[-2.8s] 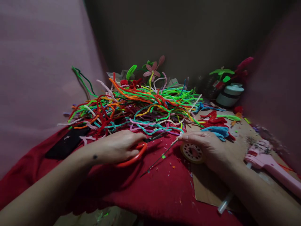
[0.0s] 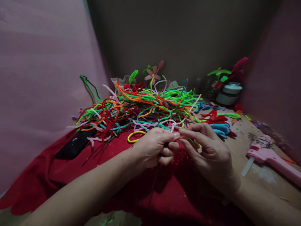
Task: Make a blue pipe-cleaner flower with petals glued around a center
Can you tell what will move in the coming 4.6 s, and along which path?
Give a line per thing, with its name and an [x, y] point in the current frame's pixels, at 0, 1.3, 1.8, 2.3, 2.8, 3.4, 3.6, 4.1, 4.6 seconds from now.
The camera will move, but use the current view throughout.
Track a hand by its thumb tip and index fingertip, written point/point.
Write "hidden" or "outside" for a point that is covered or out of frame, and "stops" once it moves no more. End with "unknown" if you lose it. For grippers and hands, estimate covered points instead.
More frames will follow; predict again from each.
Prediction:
yellow tape roll with white core: [194, 144] [198, 149] [205, 157] stops
wire stem with pink flower center: [172, 131] [167, 126] [167, 121] [169, 121] [172, 124] [179, 122] [187, 118] [189, 135] [194, 144]
blue pipe-cleaner petal: hidden hidden hidden hidden hidden [207, 129] [209, 131] [203, 142] [206, 156]
left hand: [182, 134]/[173, 141] [176, 132]/[180, 136] [171, 125]/[176, 130] [169, 126]/[172, 130] [175, 130]/[174, 134] [183, 126]/[182, 128] [191, 123]/[188, 127] [199, 139]/[188, 147] [197, 160]/[199, 168]
right hand: [186, 140]/[178, 133] [198, 160]/[192, 160] [221, 131]/[215, 130] [215, 130]/[210, 130] [220, 132]/[209, 128] [221, 134]/[210, 132] [220, 130]/[208, 129] [209, 139]/[203, 138] [210, 153]/[204, 151]

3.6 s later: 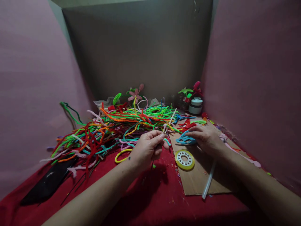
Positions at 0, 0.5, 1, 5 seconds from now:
wire stem with pink flower center: [164, 131] [166, 145] [171, 151] [145, 127]
blue pipe-cleaner petal: [185, 138] [178, 148] [180, 159] [153, 123]
pink hot glue gun: [230, 146] [230, 146] [230, 146] [206, 141]
left hand: [167, 135]/[166, 138] [173, 146]/[168, 155] [174, 164]/[177, 170] [153, 131]/[155, 136]
right hand: [192, 136]/[184, 137] [181, 145]/[178, 145] [182, 156]/[180, 156] [207, 149]/[205, 141]

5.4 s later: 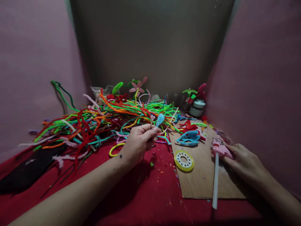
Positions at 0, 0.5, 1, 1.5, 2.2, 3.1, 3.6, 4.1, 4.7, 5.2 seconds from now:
wire stem with pink flower center: [152, 122] [157, 129] [160, 131] [164, 135] [163, 133] [160, 129] [164, 133] [166, 136] stops
blue pipe-cleaner petal: [160, 120] [171, 124] [172, 129] [175, 139] [175, 133] [185, 127] [182, 129] [178, 130] [177, 130] [176, 128]
left hand: [159, 129]/[160, 134] [165, 135]/[169, 141] [167, 139]/[169, 147] [170, 144]/[169, 152] [169, 141]/[171, 150] [162, 132]/[167, 141] [168, 139]/[164, 138] [169, 142]/[164, 142] [170, 142]/[164, 143] [170, 143]/[162, 144]
right hand: [221, 152]/[219, 143] [178, 143]/[172, 139] [177, 135]/[175, 132] [176, 133]/[177, 134] [170, 141]/[171, 143] [178, 132]/[181, 134] [174, 136]/[175, 138] [169, 138]/[170, 138] [169, 139]/[170, 138] [168, 140]/[170, 141]

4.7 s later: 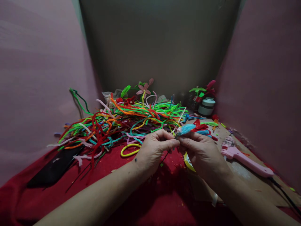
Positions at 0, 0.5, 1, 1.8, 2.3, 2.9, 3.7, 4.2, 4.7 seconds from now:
wire stem with pink flower center: [175, 137] [175, 137] [178, 138] [174, 133] [167, 127] [177, 136] [173, 133] [172, 131] [166, 126]
blue pipe-cleaner petal: [186, 129] [185, 128] [185, 127] [178, 122] [171, 117] [183, 128] [178, 122] [177, 121] [169, 114]
blue pipe-cleaner petal: hidden hidden hidden hidden [197, 135] [193, 141] [187, 134] [186, 133] [177, 124]
pink hot glue gun: [236, 154] [236, 154] [236, 154] [236, 154] [236, 154] [236, 154] [236, 154] [238, 148] [227, 135]
left hand: [179, 142]/[174, 143] [180, 143]/[172, 144] [184, 148]/[180, 146] [179, 139]/[170, 140] [174, 132]/[164, 134] [183, 143]/[175, 144] [180, 141]/[172, 142] [180, 139]/[171, 140] [172, 133]/[165, 134]
right hand: [178, 139]/[179, 138] [177, 140]/[179, 141] [180, 142]/[179, 143] [189, 135]/[184, 129] [204, 141]/[206, 144] [196, 133]/[196, 134] [223, 144]/[216, 139] [240, 156]/[237, 142] [227, 145]/[218, 148]

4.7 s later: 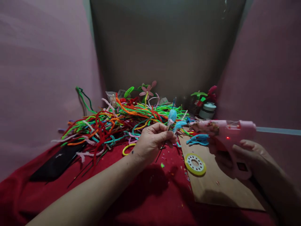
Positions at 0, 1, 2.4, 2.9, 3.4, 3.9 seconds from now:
wire stem with pink flower center: [169, 126] [163, 122] [165, 125] [164, 123] [165, 123] [168, 126]
blue pipe-cleaner petal: [173, 116] [165, 113] [167, 115] [166, 114] [167, 114] [172, 116]
blue pipe-cleaner petal: [180, 125] [171, 122] [173, 123] [172, 122] [174, 123] [180, 125]
pink hot glue gun: [229, 135] [208, 126] [205, 132] [208, 132] [240, 156] [236, 156]
left hand: [175, 133]/[168, 134] [168, 127]/[162, 129] [169, 129]/[165, 131] [169, 128]/[163, 130] [171, 129]/[165, 131] [175, 133]/[168, 134]
right hand: [228, 146]/[219, 149] [210, 136]/[205, 140] [204, 142]/[200, 146] [206, 141]/[202, 143] [243, 167]/[241, 159] [237, 152]/[231, 150]

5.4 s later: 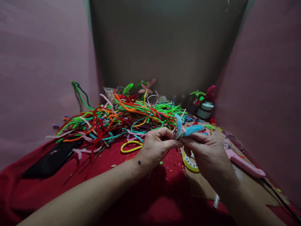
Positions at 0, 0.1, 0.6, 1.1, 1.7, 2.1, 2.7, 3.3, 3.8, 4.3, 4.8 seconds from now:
wire stem with pink flower center: [175, 136] [175, 136] [175, 137] [176, 138] [181, 139] [184, 142] [184, 140] [180, 134] stops
blue pipe-cleaner petal: [179, 123] [178, 123] [174, 123] [172, 124] [174, 127] [177, 129] [180, 126] [177, 122] [178, 121] [179, 120] [177, 121]
left hand: [184, 144]/[176, 143] [184, 144]/[176, 144] [184, 145]/[174, 144] [184, 145]/[174, 142] [186, 148]/[178, 149] [189, 156]/[184, 156] [190, 150]/[186, 149] [185, 141]/[179, 141] [184, 141]/[178, 142] [183, 136]/[179, 139] [182, 134]/[177, 140]
right hand: [180, 138]/[180, 143] [180, 139]/[180, 141] [180, 138]/[180, 138] [180, 139]/[180, 138] [181, 142]/[178, 141] [185, 148]/[178, 148] [185, 144]/[179, 143] [185, 140]/[182, 141] [183, 137]/[181, 146] [182, 134]/[183, 144] [180, 137]/[180, 138]

